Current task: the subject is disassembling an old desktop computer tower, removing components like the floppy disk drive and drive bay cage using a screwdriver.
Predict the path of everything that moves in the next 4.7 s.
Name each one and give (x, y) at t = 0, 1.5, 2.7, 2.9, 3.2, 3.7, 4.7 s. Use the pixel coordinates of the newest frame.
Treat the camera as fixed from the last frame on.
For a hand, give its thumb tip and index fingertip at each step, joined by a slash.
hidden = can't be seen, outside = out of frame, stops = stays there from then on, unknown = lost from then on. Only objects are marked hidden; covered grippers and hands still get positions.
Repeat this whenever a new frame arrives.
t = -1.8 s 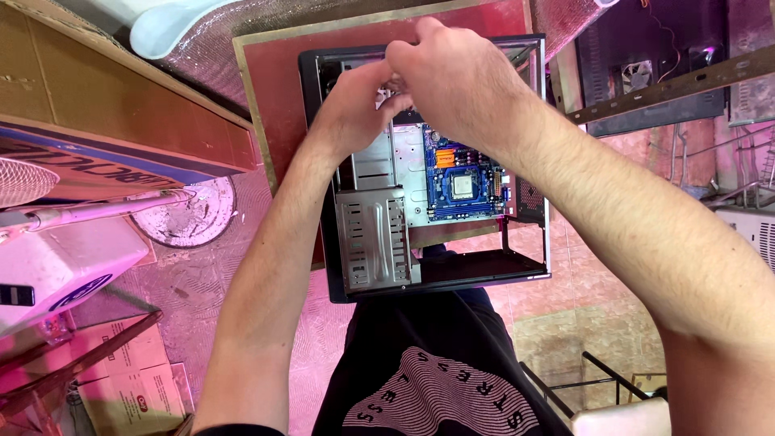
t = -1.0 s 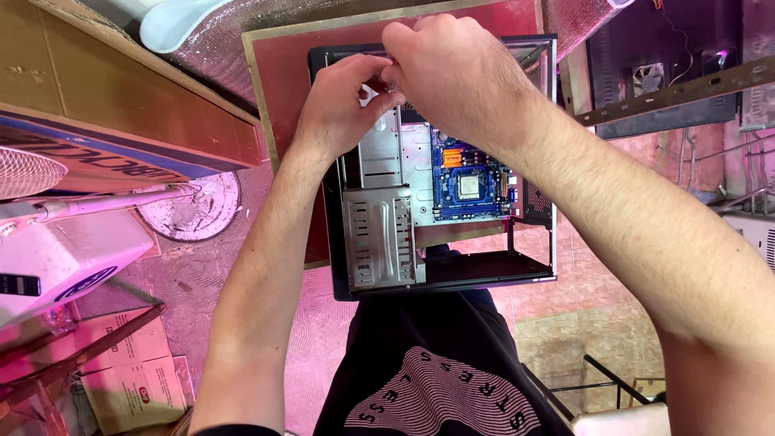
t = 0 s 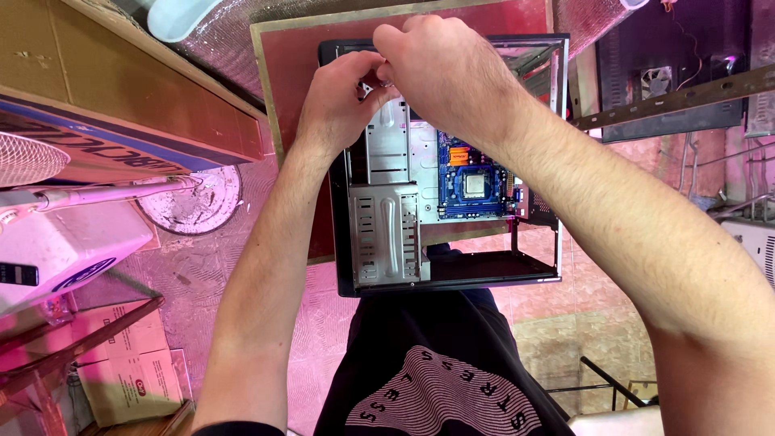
left hand: (396, 90)/(390, 80) (394, 90)/(383, 86) (380, 90)/(379, 90) (377, 98)/(359, 107) (377, 103)/(369, 105) (368, 101)/(367, 106) (370, 97)/(377, 84)
right hand: (417, 76)/(407, 64) (394, 70)/(403, 62) (423, 82)/(391, 79) (403, 96)/(368, 95) (415, 79)/(408, 98) (425, 83)/(409, 94) (407, 88)/(373, 85)

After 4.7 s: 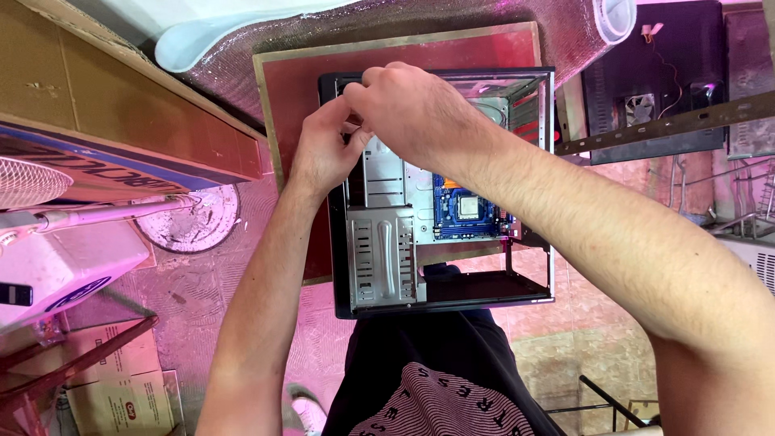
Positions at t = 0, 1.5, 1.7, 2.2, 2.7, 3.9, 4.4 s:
red-handled screwdriver: hidden (365, 116) (366, 111) (371, 102) (363, 115) (382, 120) (387, 125)
left hand: (367, 127)/(373, 116) (387, 127)/(376, 116) (383, 124)/(368, 122) (381, 116)/(372, 111) (379, 120)/(374, 123) (361, 131)/(381, 120) (351, 135)/(355, 134)
right hand: (402, 120)/(369, 117) (416, 118)/(376, 116) (409, 105)/(400, 107) (370, 117)/(378, 102) (418, 113)/(378, 120) (430, 114)/(403, 120) (438, 117)/(411, 126)

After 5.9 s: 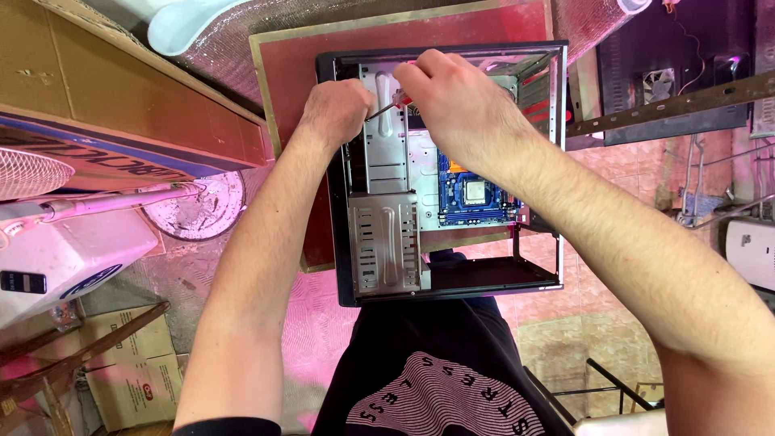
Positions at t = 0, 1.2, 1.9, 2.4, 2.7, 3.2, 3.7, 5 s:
red-handled screwdriver: (396, 102) (397, 101) (427, 106) (421, 107) (427, 106) (425, 104) (503, 114) outside
left hand: (341, 111)/(356, 121) (353, 118)/(359, 124) (365, 115)/(370, 124) (358, 119)/(372, 120) (363, 125)/(375, 115) (359, 111)/(370, 116) (382, 104)/(383, 105) outside
right hand: (461, 107)/(415, 92) (442, 100)/(433, 101) (439, 103)/(443, 101) (432, 103)/(435, 102) (442, 102)/(439, 98) (441, 102)/(438, 95) (517, 126)/(513, 114) outside

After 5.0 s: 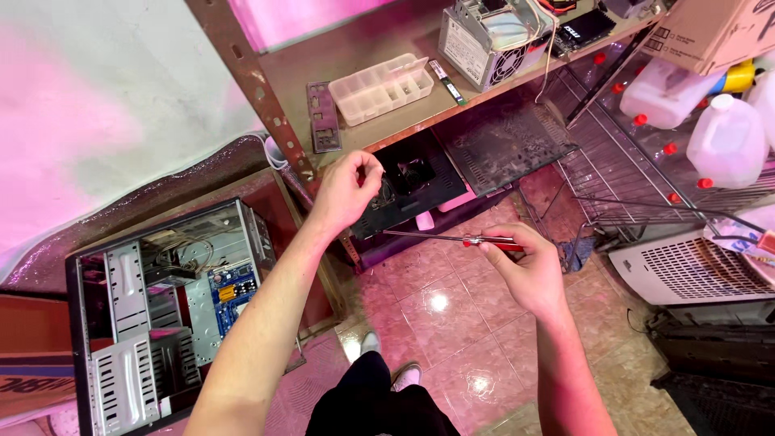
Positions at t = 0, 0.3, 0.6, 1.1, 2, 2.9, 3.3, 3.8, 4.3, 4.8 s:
red-handled screwdriver: (464, 240) (487, 208) (488, 151) (484, 126) (422, 185) (276, 303) (301, 286) (306, 285) hidden hidden
left hand: (380, 172)/(379, 175) (392, 112)/(387, 112) (396, 97)/(391, 94) (392, 103)/(393, 104) (363, 216)/(359, 210) (172, 397)/(171, 390) (179, 381)/(180, 374) (127, 360)/(115, 356) (125, 352)/(110, 347) (105, 349)/(95, 345)
right hand: (481, 247)/(484, 234) (503, 214)/(505, 203) (504, 157)/(504, 146) (499, 128)/(496, 117) (439, 180)/(437, 168) (275, 321)/(281, 309) (299, 299)/(308, 294) (311, 294)/(324, 290) (212, 302)/(212, 295) (166, 288)/(160, 265)

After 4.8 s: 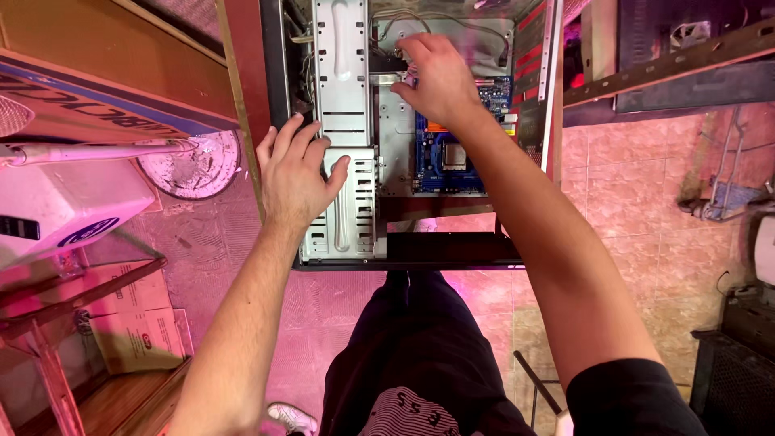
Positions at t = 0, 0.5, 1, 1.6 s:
black hard disk drive: (386, 65) (377, 67) (395, 71) (402, 86)
right hand: (396, 86)/(399, 44) (373, 83)/(389, 68) (408, 86)/(424, 68) (418, 105)/(428, 84)

